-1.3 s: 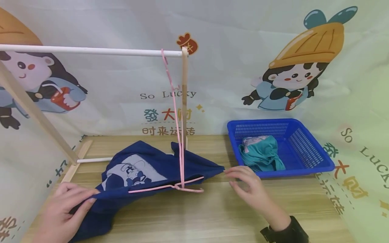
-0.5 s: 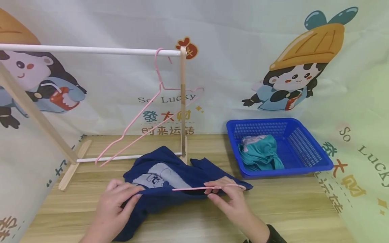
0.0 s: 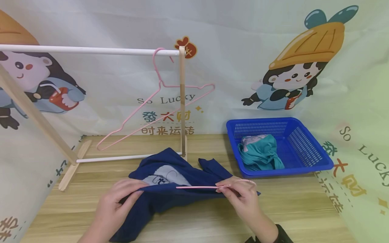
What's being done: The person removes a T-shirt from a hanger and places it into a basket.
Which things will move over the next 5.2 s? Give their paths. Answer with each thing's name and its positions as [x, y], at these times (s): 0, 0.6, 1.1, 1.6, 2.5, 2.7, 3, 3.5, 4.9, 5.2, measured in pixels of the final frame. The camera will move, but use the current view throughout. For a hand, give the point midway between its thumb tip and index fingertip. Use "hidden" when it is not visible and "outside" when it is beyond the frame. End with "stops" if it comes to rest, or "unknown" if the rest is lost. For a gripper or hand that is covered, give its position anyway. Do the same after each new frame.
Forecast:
pink wire hanger: [210, 188] [211, 180] [213, 179] [215, 179] [216, 174] [223, 161] [217, 169] [200, 183] [199, 196] [197, 190]
left hand: [144, 184] [132, 175] [127, 175] [125, 176] [120, 174] [119, 174] [119, 173] [130, 176] [154, 195] [147, 191]
right hand: [213, 183] [222, 178] [229, 176] [234, 177] [241, 175] [246, 172] [242, 174] [225, 180] [213, 184] [219, 180]

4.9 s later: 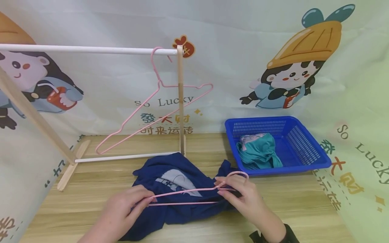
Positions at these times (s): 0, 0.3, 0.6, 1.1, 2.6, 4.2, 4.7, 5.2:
pink wire hanger: [198, 194] [196, 189] [190, 185] [185, 182] [170, 178] [96, 120] [73, 120] [51, 120]
left hand: [153, 194] [146, 190] [138, 189] [128, 188] [102, 185] [49, 174] unknown
right hand: [211, 183] [218, 178] [220, 177] [223, 175] [232, 172] [210, 192] [210, 199] unknown

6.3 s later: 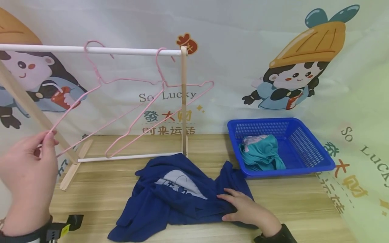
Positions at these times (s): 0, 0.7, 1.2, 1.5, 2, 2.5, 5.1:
navy blue T-shirt: [177, 196] [177, 196] [177, 196] [177, 196] [177, 191] [194, 186] hidden
left hand: [57, 132] [56, 136] [104, 152] [139, 165] [153, 174] [152, 174] [150, 177]
right hand: [213, 201] [214, 200] [214, 198] [216, 197] [217, 182] [223, 158] unknown

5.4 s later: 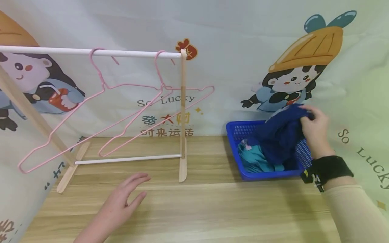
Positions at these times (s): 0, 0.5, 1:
navy blue T-shirt: [281, 135] [271, 146] [271, 145]
right hand: [287, 112] [268, 153] [269, 151]

